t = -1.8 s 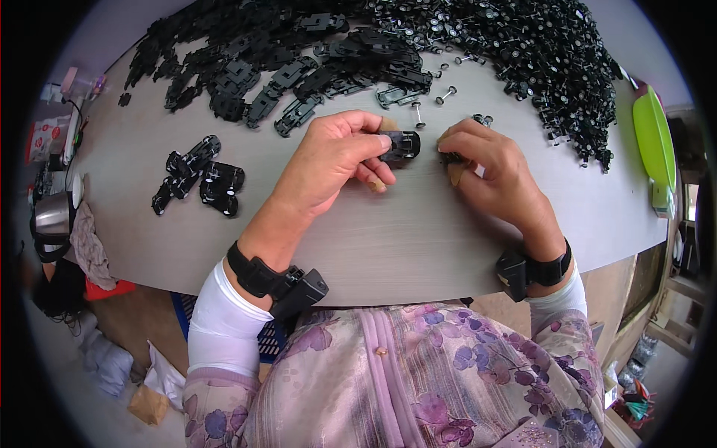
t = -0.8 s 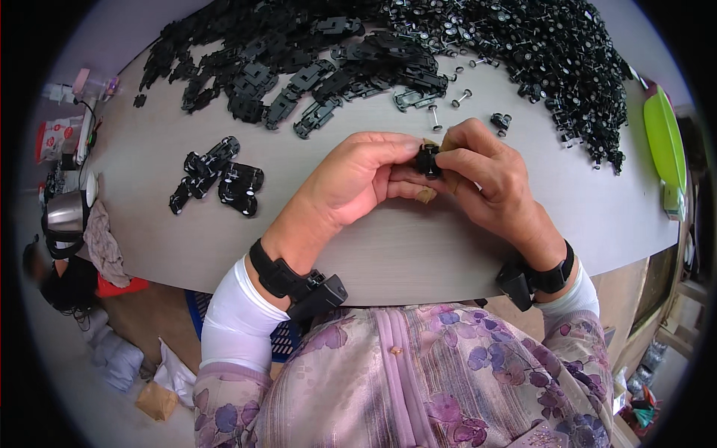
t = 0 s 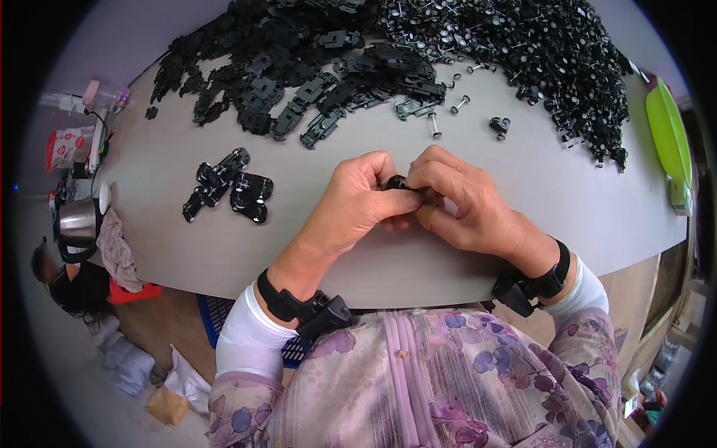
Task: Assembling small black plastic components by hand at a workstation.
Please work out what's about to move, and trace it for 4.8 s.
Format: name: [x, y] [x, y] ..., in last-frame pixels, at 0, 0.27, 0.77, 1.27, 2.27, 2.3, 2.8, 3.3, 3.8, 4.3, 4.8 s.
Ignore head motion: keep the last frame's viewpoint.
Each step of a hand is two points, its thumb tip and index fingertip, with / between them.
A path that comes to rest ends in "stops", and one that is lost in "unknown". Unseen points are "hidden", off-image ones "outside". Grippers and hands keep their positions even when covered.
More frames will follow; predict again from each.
black toy car chassis: [400, 188] [302, 197] [255, 186] stops
black toy car chassis: [322, 127] [322, 127] [313, 126] [380, 126] [419, 160] [419, 159] [420, 170] [416, 165] [418, 162] [418, 167] [422, 174]
small black motor with wheels: [500, 127] [500, 127] [500, 127] [500, 127] [500, 127] [500, 127] [500, 127] [486, 130] [484, 124] [430, 165] [427, 171]
metal axle with two wheels: [435, 125] [443, 125] [436, 146] [447, 143] [439, 159] [440, 158] [435, 174] hidden hidden hidden hidden
left hand: [418, 196]/[390, 193] [303, 200]/[278, 206] [317, 137]/[307, 122] [392, 143]/[381, 128] [418, 147]/[425, 158] [417, 146]/[424, 158] [417, 154]/[433, 162] [414, 143]/[423, 147] [409, 139]/[425, 144] [408, 145]/[437, 148] [422, 150]/[428, 173]
right hand: [430, 203]/[420, 188] [453, 144]/[447, 132] [450, 152]/[448, 144] [452, 158]/[452, 143] [442, 177]/[450, 168] [443, 177]/[450, 169] [440, 189]/[448, 187] [496, 130]/[491, 124] [494, 133]/[496, 126] [456, 173]/[445, 163] [445, 183]/[441, 176]

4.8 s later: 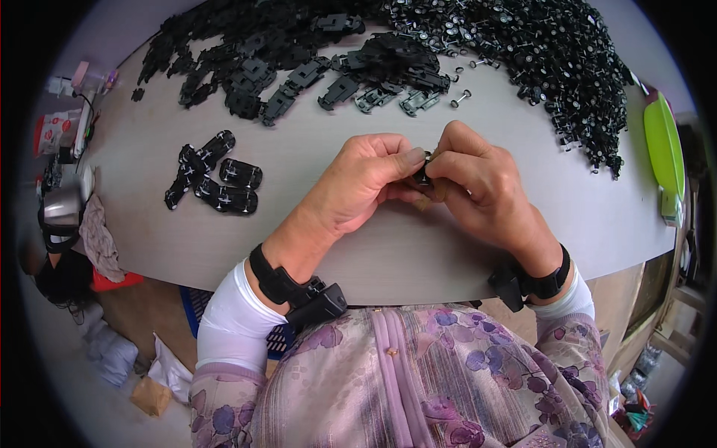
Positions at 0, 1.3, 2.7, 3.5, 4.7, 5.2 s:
black toy car chassis: hidden hidden [370, 107] [385, 120] [406, 150] [400, 151]
bunch of assembled black chassis: [208, 176] [171, 203] [160, 219] stops
metal axle with two wheels: [460, 99] [460, 99] [437, 96] [407, 116] [425, 149] [421, 150]
left hand: [420, 147]/[425, 170] [189, 201]/[178, 174] [362, 98]/[363, 74] [392, 134]/[388, 112] [406, 135]/[404, 144] [400, 137]/[402, 144]
right hand: [441, 181]/[438, 175] [458, 149]/[453, 138] [454, 119]/[446, 106] [416, 128]/[411, 112] [538, 105]/[534, 79] [525, 114]/[522, 104]

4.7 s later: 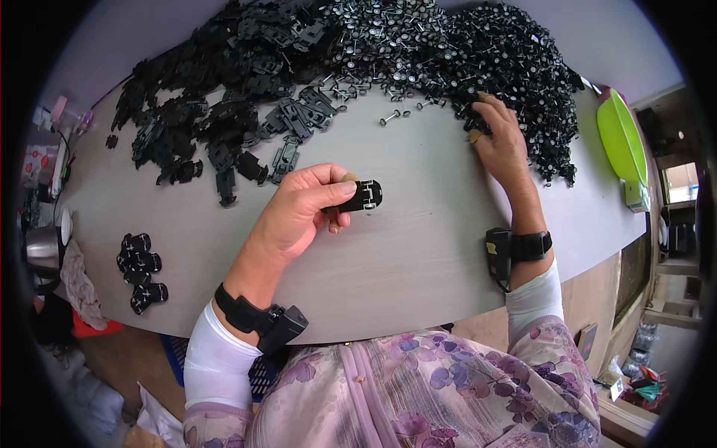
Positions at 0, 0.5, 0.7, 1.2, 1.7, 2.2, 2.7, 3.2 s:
black toy car chassis: [354, 196] [349, 197] [350, 193] [356, 196] [367, 189] [365, 200] [337, 211] [204, 239]
small black motor with wheels: hidden [385, 173] [385, 173] [397, 178] [383, 182] [372, 196] [336, 206] hidden
left hand: [353, 183]/[352, 191] [348, 185]/[350, 190] [346, 177]/[354, 182] [349, 174]/[363, 180] [354, 176]/[375, 181] [356, 179]/[375, 194] [361, 218]/[338, 216] [202, 228]/[184, 198]
right hand: [481, 130]/[475, 106] [467, 142]/[464, 133] [420, 175]/[410, 159] [408, 187]/[404, 179] [402, 186]/[389, 181] [394, 206]/[391, 201] [373, 226]/[356, 216] [389, 131]/[390, 125]

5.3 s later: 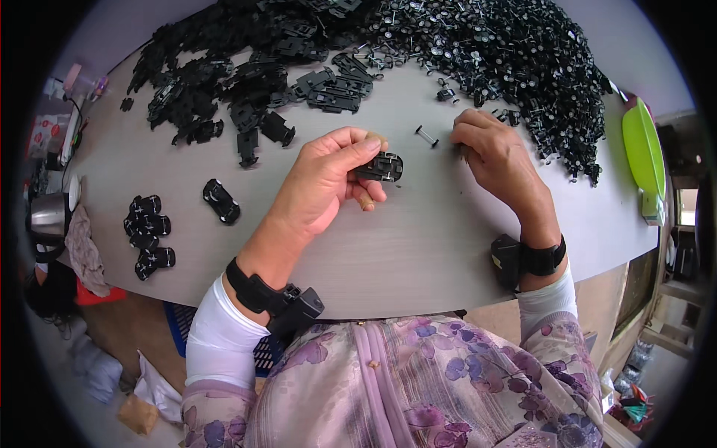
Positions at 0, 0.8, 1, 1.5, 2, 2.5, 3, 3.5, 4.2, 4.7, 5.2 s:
black toy car chassis: [376, 167] [382, 164] [383, 164] [386, 174] [394, 179] [368, 194] [210, 199] [216, 185] stops
black toy car chassis: [248, 146] [248, 146] [248, 146] [248, 146] [248, 146] [248, 146] [248, 146] [249, 133] [390, 173] [382, 185] [382, 169]
small black motor with wheels: [463, 149] [464, 145] [462, 141] [397, 171] [400, 175] hidden hidden hidden hidden hidden hidden
metal axle with two wheels: [427, 137] [427, 137] [427, 137] [427, 137] [427, 137] [427, 137] [423, 141] [426, 161] [408, 168] [402, 184] [397, 167]
left hand: [373, 140]/[385, 148] [366, 134]/[393, 147] [366, 137]/[394, 148] [378, 149]/[403, 162] [391, 161]/[399, 181] [387, 199]/[369, 200] [209, 200]/[196, 202] [251, 148]/[243, 147] [393, 173]/[395, 168] [384, 173]/[388, 178] [382, 158]/[391, 163]
right hand: [475, 146]/[461, 140] [473, 150]/[471, 140] [474, 148]/[473, 140] [415, 183]/[412, 178] [422, 186]/[416, 185] [401, 209]/[383, 190] [438, 146]/[428, 140] [437, 160]/[428, 152] [413, 183]/[415, 167] [402, 204]/[408, 199] [456, 108]/[442, 90]

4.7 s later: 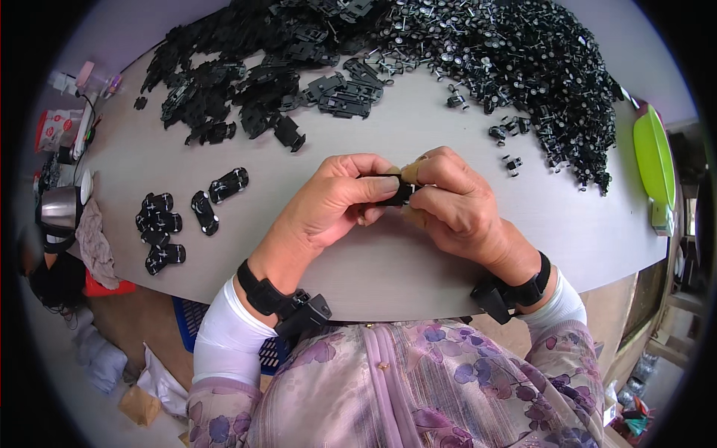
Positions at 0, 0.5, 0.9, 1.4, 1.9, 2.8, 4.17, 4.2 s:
black toy car chassis: [390, 190] [390, 174] [391, 180] [392, 179] [382, 185] [233, 188] stops
black toy car chassis: [289, 133] [289, 133] [289, 133] [289, 133] [289, 133] [313, 123] [398, 187] [398, 188]
small black motor with wheels: [456, 101] [458, 105] [405, 168] [400, 175] hidden hidden hidden hidden
metal axle with two wheels: [409, 189] [405, 172] hidden hidden hidden hidden hidden hidden
metal axle with two wheels: hidden hidden hidden hidden hidden [446, 125] [419, 185] [419, 186]
left hand: [393, 178]/[397, 183] [391, 163]/[400, 168] [380, 140]/[411, 163] [386, 151]/[405, 173] [405, 187]/[394, 189] [315, 145]/[306, 129] [403, 166]/[405, 178] [403, 167]/[405, 179]
right hand: [410, 209]/[416, 204] [466, 113]/[452, 96] [430, 174]/[411, 166] [425, 183]/[418, 179] [413, 196]/[401, 178] [452, 139]/[443, 128] [428, 196]/[433, 198] [426, 197]/[432, 200]

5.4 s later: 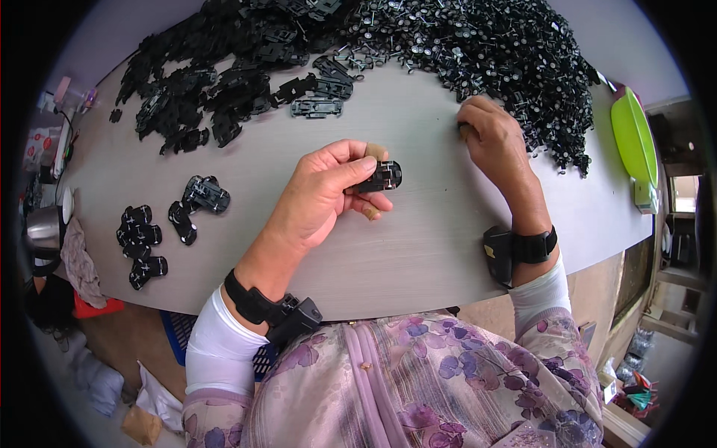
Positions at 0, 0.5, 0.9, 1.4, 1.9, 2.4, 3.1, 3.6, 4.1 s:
black toy car chassis: [375, 177] [365, 168] [371, 167] [369, 182] [380, 173] [379, 178] [375, 186] [245, 215] hidden
small black motor with wheels: [464, 129] [441, 141] [445, 136] [384, 172] [392, 166] [389, 174] [382, 181] hidden hidden
left hand: [371, 157]/[385, 157] [359, 146]/[374, 147] [363, 162]/[379, 148] [373, 167]/[394, 156] [368, 152]/[386, 166] [373, 153]/[383, 178] [377, 168]/[379, 185] [257, 207]/[235, 214] [192, 144]/[200, 133]
right hand: [469, 126]/[462, 120] [437, 140]/[441, 132] [454, 138]/[448, 131] [401, 185]/[395, 174] [410, 178]/[406, 170] [413, 182]/[405, 181] [398, 195]/[395, 193] [400, 175]/[391, 149] [442, 134]/[440, 128]

